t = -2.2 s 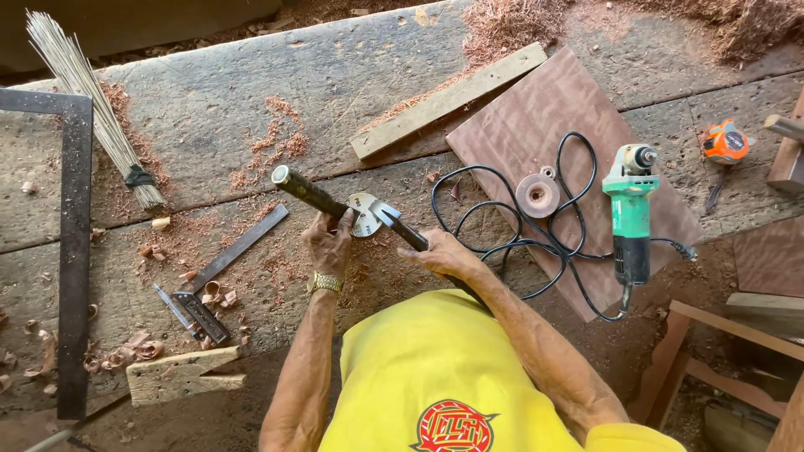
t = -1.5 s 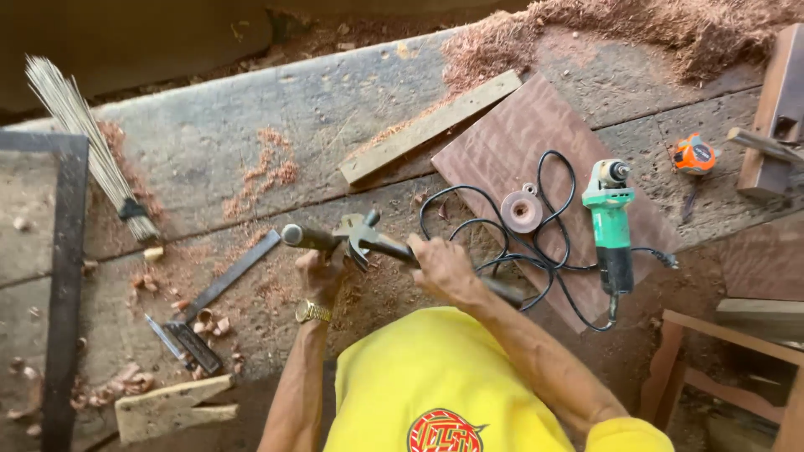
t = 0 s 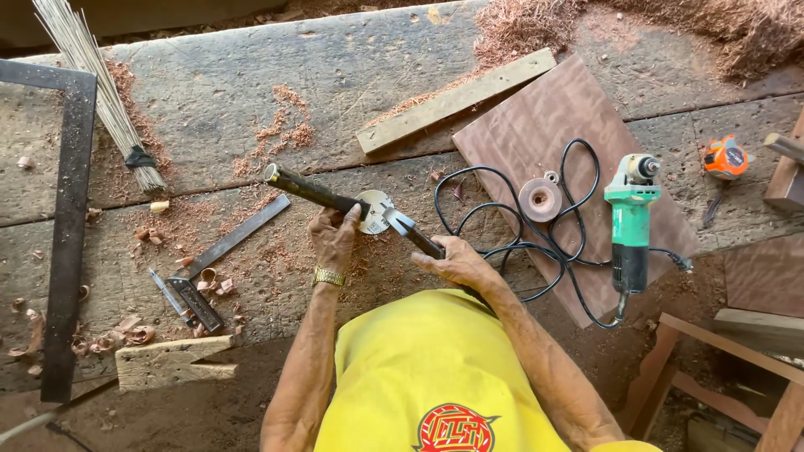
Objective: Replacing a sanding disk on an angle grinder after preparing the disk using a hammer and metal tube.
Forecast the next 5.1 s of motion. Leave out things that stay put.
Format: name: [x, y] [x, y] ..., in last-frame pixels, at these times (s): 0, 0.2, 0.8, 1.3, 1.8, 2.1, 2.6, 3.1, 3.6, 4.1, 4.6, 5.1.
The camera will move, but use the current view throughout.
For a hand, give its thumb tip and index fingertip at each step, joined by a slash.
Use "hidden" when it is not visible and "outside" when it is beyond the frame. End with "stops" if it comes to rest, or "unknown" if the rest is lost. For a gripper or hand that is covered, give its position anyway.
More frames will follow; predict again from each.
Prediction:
claw hammer: [431, 249] [434, 248] [436, 251] [435, 251] [436, 250] [434, 250] [434, 250] [435, 250] [481, 190] [452, 236] [435, 250] [435, 250]
chisel with metal tube handle: [319, 195] [317, 198] [320, 195] [317, 197] [323, 196] [320, 197] [329, 193] [335, 188] [385, 188] [335, 176] [316, 191] [319, 188]
left hand: [356, 206]/[349, 209] [355, 209]/[348, 210] [357, 210]/[349, 209] [357, 209]/[349, 209] [357, 210]/[349, 208] [356, 209]/[350, 208] [359, 208]/[355, 207] [362, 205]/[357, 205] [373, 205]/[374, 199] [365, 199]/[360, 200] [352, 206]/[346, 209] [355, 206]/[347, 205]
right hand: [413, 259]/[431, 263] [414, 256]/[432, 263] [425, 234]/[435, 264] [424, 233]/[434, 263] [424, 234]/[436, 264] [423, 236]/[435, 264] [423, 236]/[434, 264] [422, 235]/[435, 264] [463, 191]/[481, 200] [420, 225]/[438, 237] [413, 225]/[426, 253] [414, 226]/[427, 256]

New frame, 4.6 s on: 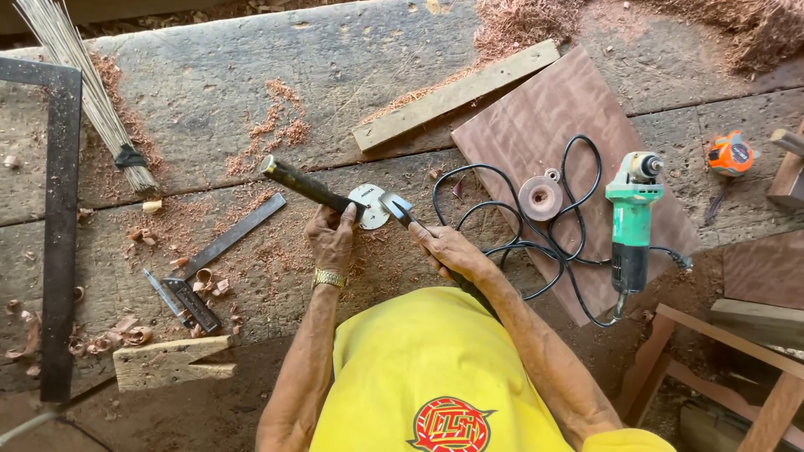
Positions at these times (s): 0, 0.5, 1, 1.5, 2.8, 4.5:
claw hammer: [435, 249] [435, 248] [436, 187] [451, 226] [422, 215] [422, 215]
chisel with metal tube handle: [314, 190] [317, 186] [308, 197] [298, 209] [240, 210] [240, 210]
left hand: [351, 204]/[345, 207] [353, 205]/[345, 203] [374, 197]/[370, 202] [330, 224]/[325, 223] [445, 325]/[425, 303] [371, 277]/[335, 288]
right hand: [412, 224]/[426, 252] [413, 225]/[426, 255] [438, 182]/[433, 176] [436, 239]/[449, 232] [632, 279]/[614, 268] [613, 223]/[608, 219]

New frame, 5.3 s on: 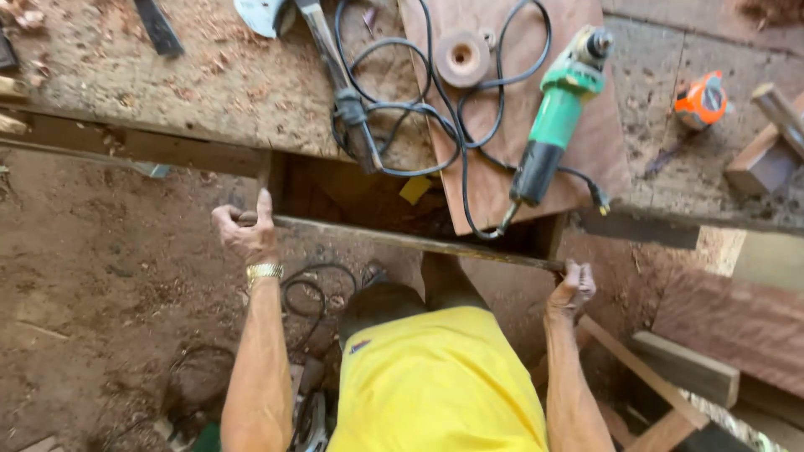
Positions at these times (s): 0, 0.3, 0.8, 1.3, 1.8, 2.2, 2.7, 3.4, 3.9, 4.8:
wooden drawer: [412, 213] [414, 231] [410, 248] [410, 257] [414, 254] [430, 289] stops
white paper sheet with sketch: hidden [521, 230] [521, 230] [521, 230] [521, 230] [521, 230] [527, 225] [333, 219] [314, 237] [298, 270]
black rubber strip: hidden [429, 254] [429, 254] [429, 254] [379, 295] [404, 296] [441, 331] stops
bunch of thin wooden strips: hidden [430, 243] [430, 243] [430, 243] [430, 243] [430, 243] [430, 243] [430, 243] [446, 241] [448, 227]
square wooden board: hidden [351, 235] [351, 235] [351, 235] [351, 235] [351, 235] [351, 235] [351, 235] [351, 235] [384, 247]
left hand: [265, 192]/[242, 213] [282, 253]/[251, 251] [299, 278]/[297, 285] [302, 289]/[302, 295] [304, 282]/[305, 290] [340, 309]/[301, 300] [397, 301]/[392, 267] [311, 242]/[311, 228] [331, 266]/[322, 264] [330, 293]/[329, 296]
right hand: [575, 256]/[569, 266] [522, 289]/[546, 298] [533, 309]/[536, 316] [448, 277]/[450, 253] [401, 304]/[397, 300] [416, 302]/[410, 294] [536, 236]/[514, 241] [351, 269]/[354, 273] [427, 249]/[455, 219] [387, 273]/[405, 235]

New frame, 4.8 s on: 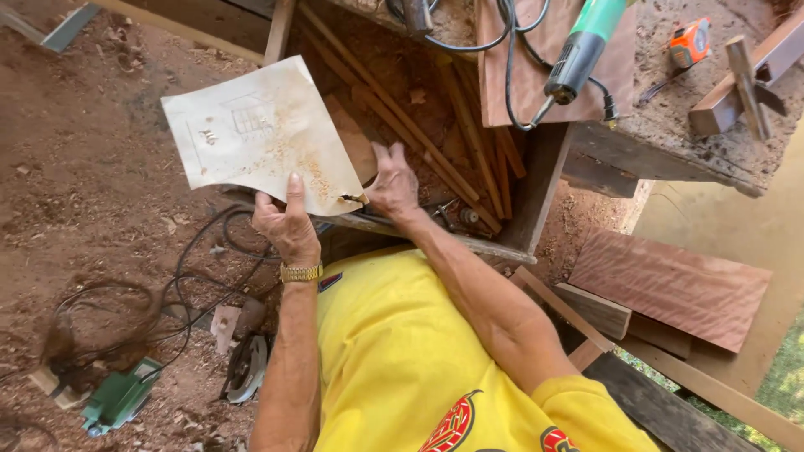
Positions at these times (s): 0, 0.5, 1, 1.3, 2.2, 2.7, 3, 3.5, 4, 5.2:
white paper sheet with sketch: [261, 136] [291, 150] [316, 144] [314, 138] [366, 139] [391, 155] [360, 128] [348, 86] [354, 82] [448, 73]
black rubber strip: [435, 193] [435, 193] [435, 193] [435, 193] [435, 193] [435, 193] [435, 193] [435, 193] [435, 193] [488, 153]
bunch of thin wooden strips: [421, 138] [447, 133] [463, 123] [452, 110] [474, 120] [488, 131] [481, 112] [485, 96] [495, 64] [575, 76]
square wooden board: [352, 148] [373, 134] stops
left hand: [295, 174]/[290, 182] [307, 171]/[302, 173] [316, 167]/[309, 168] [323, 162]/[316, 164] [326, 165]/[317, 179] [326, 173]/[315, 172] [309, 167]/[298, 165] [298, 153]/[287, 156] [303, 150]/[291, 156] [429, 210]/[417, 175]
right hand: [349, 181]/[374, 142] [475, 148]/[503, 129] [488, 174]/[498, 137] [465, 178]/[473, 136] [481, 174]/[494, 142] [475, 179]/[488, 142] [469, 176]/[481, 142] [467, 141]/[507, 113] [472, 138]/[486, 137] [449, 182]/[445, 176]

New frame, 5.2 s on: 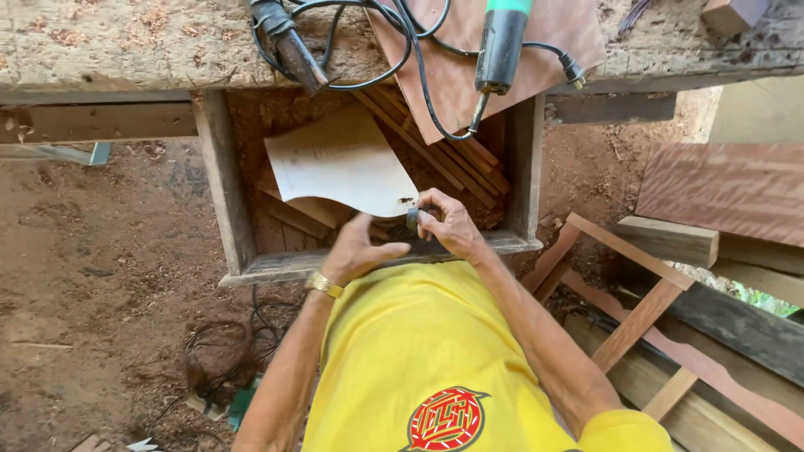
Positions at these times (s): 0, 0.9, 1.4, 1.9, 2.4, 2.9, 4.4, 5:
claw hammer: [286, 40] [286, 40] [286, 40] [286, 40] [286, 40] [286, 40] [265, 12] outside
wooden drawer: [374, 182] [374, 182] [374, 182] [380, 200] [374, 151] [376, 144] hidden hidden
black rubber strip: [413, 220] [411, 230] [417, 239] [271, 285] [249, 220] [246, 171] outside outside
left hand: [405, 252]/[389, 216] [355, 218]/[356, 231] [377, 235]/[370, 228] [281, 299]/[281, 308] [221, 213]/[255, 236] [271, 180]/[274, 198] [105, 6]/[137, 8] outside
right hand: [419, 215]/[414, 210] [456, 205]/[467, 220] [454, 211]/[469, 231] [507, 253]/[502, 261] [513, 199]/[493, 197] [434, 246]/[434, 226] outside/[203, 6] outside

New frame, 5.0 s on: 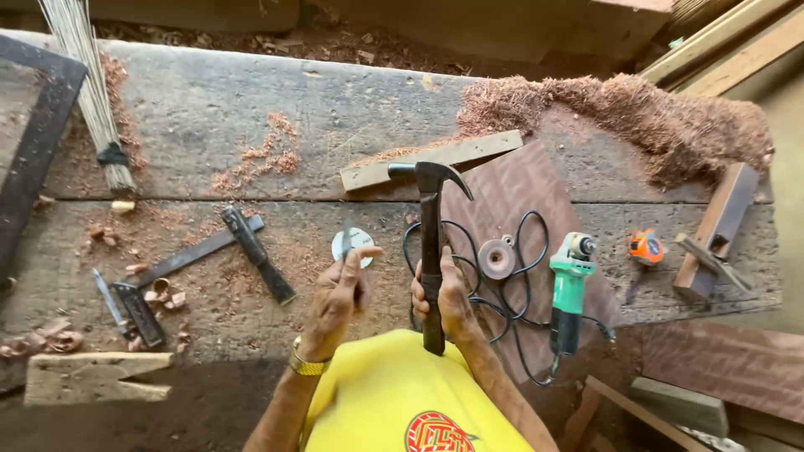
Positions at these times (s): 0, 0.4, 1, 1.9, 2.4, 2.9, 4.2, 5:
claw hammer: [432, 251] [420, 247] [439, 243] [411, 270] [409, 273] [417, 271] [352, 361] [350, 297]
black rubber strip: [348, 249] [364, 263] [380, 238] [390, 277] [391, 280] [397, 284] [407, 325] [420, 283]
left hand: [357, 257]/[384, 256] [362, 265]/[393, 267] [381, 267]/[394, 270] [405, 274]/[398, 275] [413, 286]/[410, 274] [419, 292]/[417, 280] [443, 268]/[448, 243] [435, 248]/[421, 264]
right hand: [453, 245]/[421, 274] [397, 258]/[403, 271] [412, 273]/[418, 243] [416, 267]/[411, 282] [421, 275]/[410, 293] [439, 284]/[418, 303] [388, 373]/[371, 353] [376, 319]/[389, 325]

